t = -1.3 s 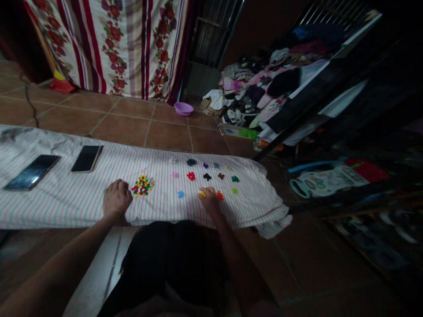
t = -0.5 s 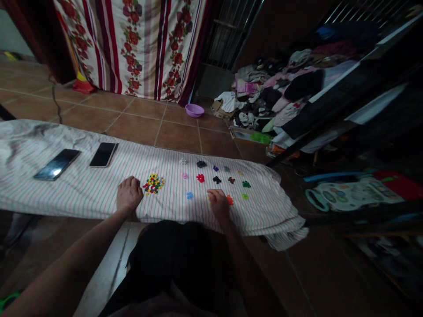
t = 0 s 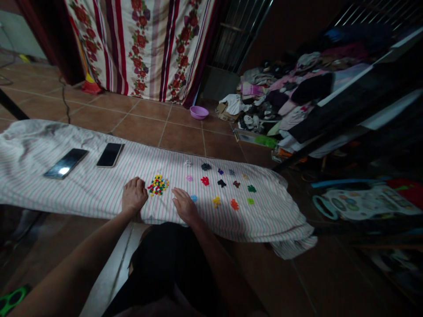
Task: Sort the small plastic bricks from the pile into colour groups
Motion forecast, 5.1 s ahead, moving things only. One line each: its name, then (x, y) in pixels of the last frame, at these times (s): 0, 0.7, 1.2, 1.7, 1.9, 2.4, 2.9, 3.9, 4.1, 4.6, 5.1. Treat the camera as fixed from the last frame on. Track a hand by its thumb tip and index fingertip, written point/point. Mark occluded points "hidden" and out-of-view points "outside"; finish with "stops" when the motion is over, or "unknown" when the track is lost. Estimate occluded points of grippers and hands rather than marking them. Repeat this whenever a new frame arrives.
small yellow brick: hidden hidden hidden hidden hidden hidden (159, 181) (190, 191) (207, 195) (219, 204) (219, 202)
right hand: (174, 199)/(170, 191) (147, 196)/(149, 183) (153, 197)/(151, 188) (161, 191)/(157, 185) (162, 187)/(157, 184) (158, 183)/(156, 183) (157, 183)/(156, 183) (190, 191)/(187, 189) (207, 195)/(204, 193) (220, 206)/(217, 202) (217, 209)/(219, 199)

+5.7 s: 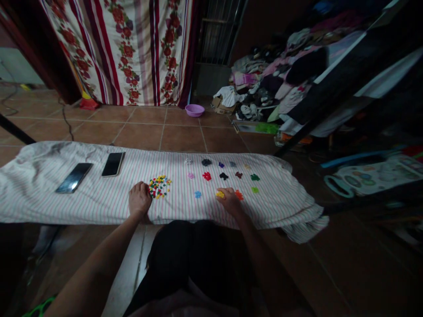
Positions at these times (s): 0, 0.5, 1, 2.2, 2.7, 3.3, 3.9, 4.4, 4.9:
small light green brick: hidden hidden hidden (167, 182) (168, 182) (181, 183) (230, 185) (256, 193) (256, 192)
right hand: (219, 197)/(216, 191) (217, 198)/(217, 189) (218, 198)/(216, 193) (170, 185)/(168, 184) (170, 185)/(168, 185) (183, 187)/(179, 185) (231, 187)/(228, 185) (258, 196)/(254, 192) (259, 196)/(255, 191)

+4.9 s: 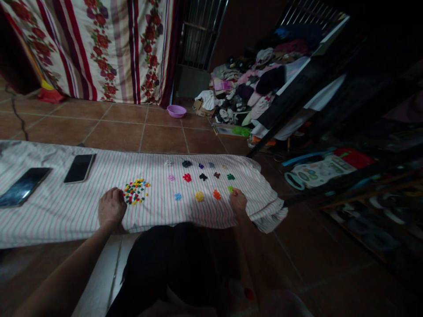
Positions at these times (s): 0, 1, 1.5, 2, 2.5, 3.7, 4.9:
small dark green brick: hidden hidden hidden (143, 187) (143, 186) (215, 181) (234, 177)
right hand: (234, 194)/(231, 190) (203, 185)/(200, 182) (156, 193)/(151, 192) (145, 190)/(141, 188) (145, 189)/(141, 189) (216, 184)/(213, 181) (237, 180)/(234, 178)

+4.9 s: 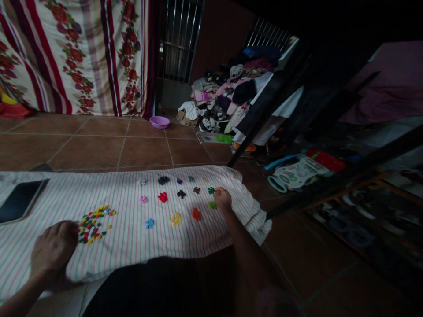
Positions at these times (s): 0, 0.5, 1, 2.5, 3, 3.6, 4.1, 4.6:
small yellow brick: hidden hidden hidden (109, 225) (110, 224) (112, 221) (112, 218) (122, 216)

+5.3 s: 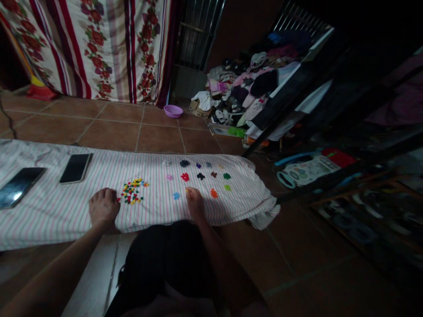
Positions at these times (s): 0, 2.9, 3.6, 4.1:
small beige brick: hidden (140, 181) (144, 182) (149, 179)
right hand: (189, 193)/(185, 190) (153, 172)/(153, 162) (145, 183)/(143, 183) (149, 182)/(147, 180)

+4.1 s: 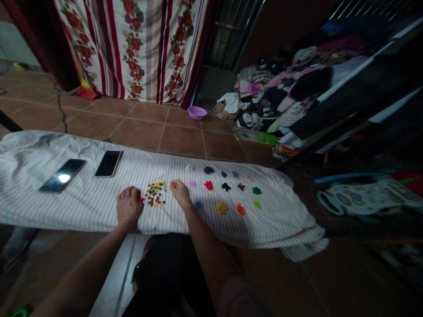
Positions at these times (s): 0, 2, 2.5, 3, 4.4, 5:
small beige brick: (171, 183) (253, 180) (253, 179) (254, 179) hidden hidden
right hand: (171, 186)/(169, 184) (257, 182)/(253, 180) (255, 180)/(252, 179) (256, 181)/(253, 179) (165, 192)/(165, 191) (169, 195)/(167, 193)

